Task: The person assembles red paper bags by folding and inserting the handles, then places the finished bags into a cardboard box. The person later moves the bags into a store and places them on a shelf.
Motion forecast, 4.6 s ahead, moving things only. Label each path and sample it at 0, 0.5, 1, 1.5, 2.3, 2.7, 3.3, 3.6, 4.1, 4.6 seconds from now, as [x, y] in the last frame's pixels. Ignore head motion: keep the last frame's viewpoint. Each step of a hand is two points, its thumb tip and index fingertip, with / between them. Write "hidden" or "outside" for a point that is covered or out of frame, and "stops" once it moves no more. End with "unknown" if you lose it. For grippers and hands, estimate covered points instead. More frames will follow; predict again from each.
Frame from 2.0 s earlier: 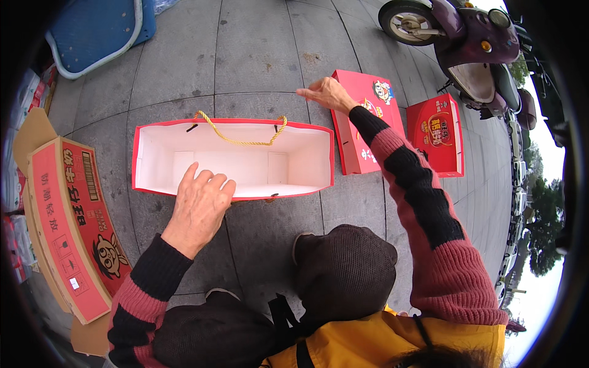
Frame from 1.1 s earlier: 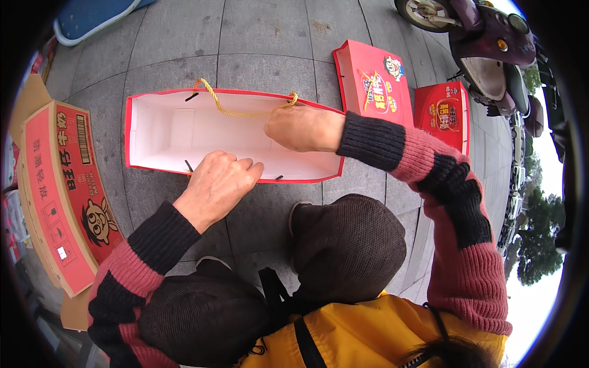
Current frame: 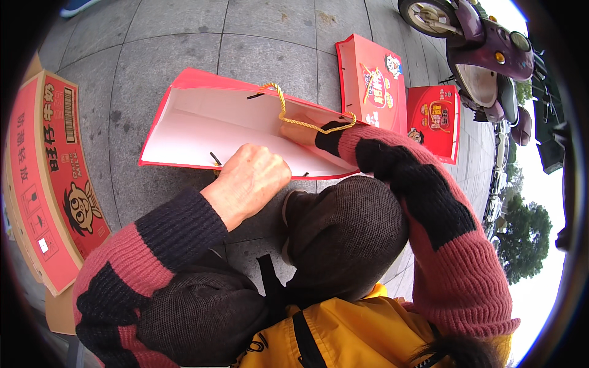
red paper gift bag with yellow rope handles: [247, 127] [247, 120] [254, 118] [253, 131] [250, 120] [251, 116] [254, 126] [252, 127] [251, 125] [257, 101]
left hand: [265, 174]/[265, 172] [265, 168]/[263, 165] [262, 168]/[262, 165] [262, 175]/[264, 172] [260, 166]/[261, 163] [261, 162]/[266, 156] [272, 173]/[273, 169] [272, 171]/[274, 167] [272, 168]/[274, 165] [266, 159]/[271, 153]
right hand: [283, 137]/[283, 135] [277, 134]/[278, 131] [282, 130]/[283, 128] [290, 133]/[291, 131] [277, 135]/[278, 130] [305, 124]/[304, 119] [289, 110]/[292, 109] [280, 109]/[278, 107] [280, 120]/[282, 117] [307, 116]/[306, 116]

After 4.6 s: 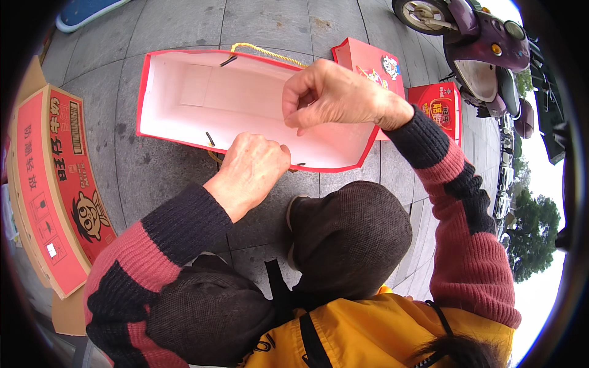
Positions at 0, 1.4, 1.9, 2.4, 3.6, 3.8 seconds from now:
red paper gift bag with yellow rope handles: [253, 109] [222, 196] [236, 55] outside [208, 123] [210, 94]
left hand: [265, 165]/[269, 159] [279, 179]/[276, 175] [255, 57]/[248, 60] [149, 4]/outside [132, 138]/[135, 127] [96, 109]/[116, 101]
right hand: [299, 121]/[299, 121] [295, 136]/[294, 130] [323, 84]/[324, 66] [344, 78]/[285, 82] [296, 94]/[284, 96] [293, 94]/[282, 96]

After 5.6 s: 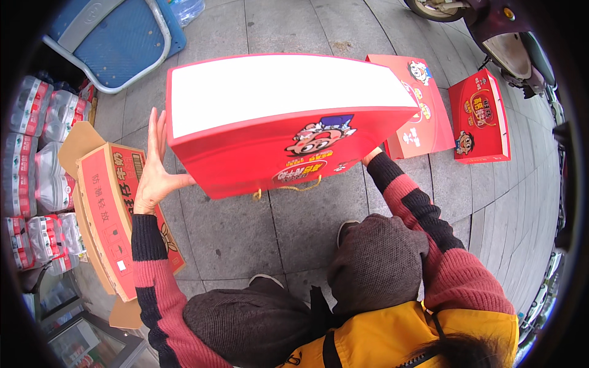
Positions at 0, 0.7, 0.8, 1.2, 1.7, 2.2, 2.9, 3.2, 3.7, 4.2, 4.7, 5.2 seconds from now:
red paper gift bag with yellow rope handles: hidden [284, 147] [252, 123] [185, 112] [170, 114] [177, 103] [241, 129] [239, 134] stops
red paper gift bag with yellow rope handles: [416, 109] [416, 109] [416, 109] [416, 109] [416, 109] [416, 109] [416, 109] [416, 109] [414, 105] [408, 92] [386, 74] [315, 11]
left hand: [202, 184]/[155, 110] [207, 206]/[201, 136] [174, 185]/[157, 124] [163, 154]/[141, 131] [151, 150]/[128, 135] [119, 155]/[135, 153] [160, 160]/[181, 164] [188, 150]/[196, 149] [194, 146]/[188, 127] [253, 160]/[245, 140] [226, 155]/[216, 127] [272, 159]/[263, 125]

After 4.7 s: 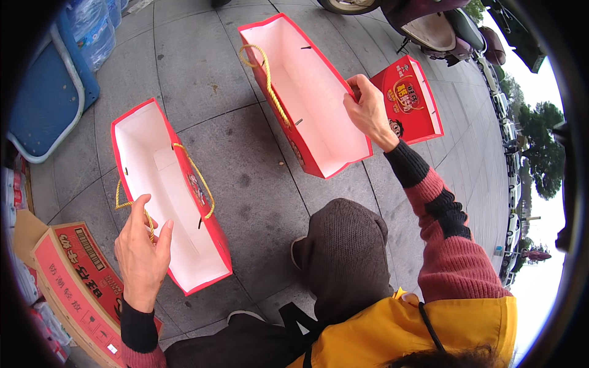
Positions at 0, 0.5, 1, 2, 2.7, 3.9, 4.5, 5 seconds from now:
red paper gift bag with yellow rope handles: [171, 197] [171, 197] [85, 211] [80, 253] stops
red paper gift bag with yellow rope handles: [306, 98] [225, 71] [187, 117] [141, 132] [158, 97] [153, 98] [83, 218] [101, 224]
left hand: [164, 225]/[146, 198] [208, 220]/[190, 190] [101, 249]/[93, 220] [115, 235]/[102, 226] [110, 237]/[113, 229] [111, 233]/[111, 226] [92, 242]/[89, 230] [124, 240]/[118, 219]
right hand: [349, 92]/[350, 86] [279, 57]/[277, 47] [221, 110]/[218, 98] [216, 78]/[211, 73] [232, 113]/[221, 112] [238, 77]/[225, 84] [189, 206]/[192, 193] [213, 211]/[216, 209]

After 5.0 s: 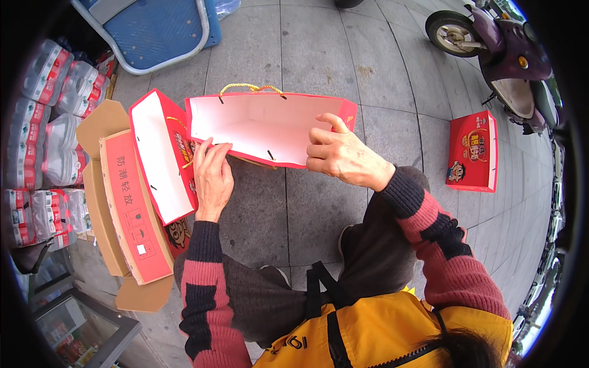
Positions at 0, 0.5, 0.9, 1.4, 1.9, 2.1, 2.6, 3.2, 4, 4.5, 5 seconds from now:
red paper gift bag with yellow rope handles: [271, 129] [274, 121] [272, 121] [275, 119] [273, 115] [267, 113] [289, 109] [290, 131] [301, 133] [317, 145] [324, 140]
left hand: [222, 162]/[226, 143] [203, 164]/[202, 150] [198, 136]/[187, 142] [198, 151]/[197, 137] [194, 144]/[193, 142] [184, 142]/[182, 142] [215, 166]/[210, 170] [241, 180]/[234, 181] [239, 184]/[242, 185] [263, 178]/[268, 179] [270, 188]/[273, 184]
right hand: [322, 165]/[325, 164] [331, 151]/[333, 150] [330, 157]/[330, 154] [340, 147]/[340, 144] [339, 142]/[335, 138] [343, 135]/[339, 132] [369, 120]/[356, 112] [354, 160]/[340, 146] [373, 162]/[365, 149] [301, 191]/[298, 186] [283, 175]/[280, 168]

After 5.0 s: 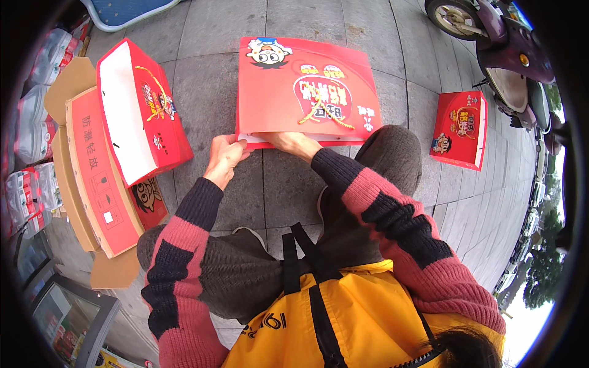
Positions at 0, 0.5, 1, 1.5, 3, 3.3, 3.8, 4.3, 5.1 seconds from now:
red paper gift bag with yellow rope handles: [307, 92] [308, 99] [304, 98] [307, 96] [307, 98] [307, 98] [307, 98] [318, 97] [446, 134]
left hand: [245, 140]/[249, 137] [248, 139]/[252, 137] [245, 136]/[248, 135] [238, 152]/[239, 132] [224, 134]/[215, 108] [210, 107]/[204, 82] [233, 110]/[234, 109] [262, 124]/[269, 129] [297, 75]/[287, 75]
right hand: [260, 128]/[258, 120] [256, 130]/[256, 129] [270, 154]/[272, 150] [275, 166]/[269, 161] [216, 46]/[210, 47] [238, 82]/[241, 77] [262, 82]/[257, 71] [299, 106]/[305, 96] [357, 185]/[364, 170]

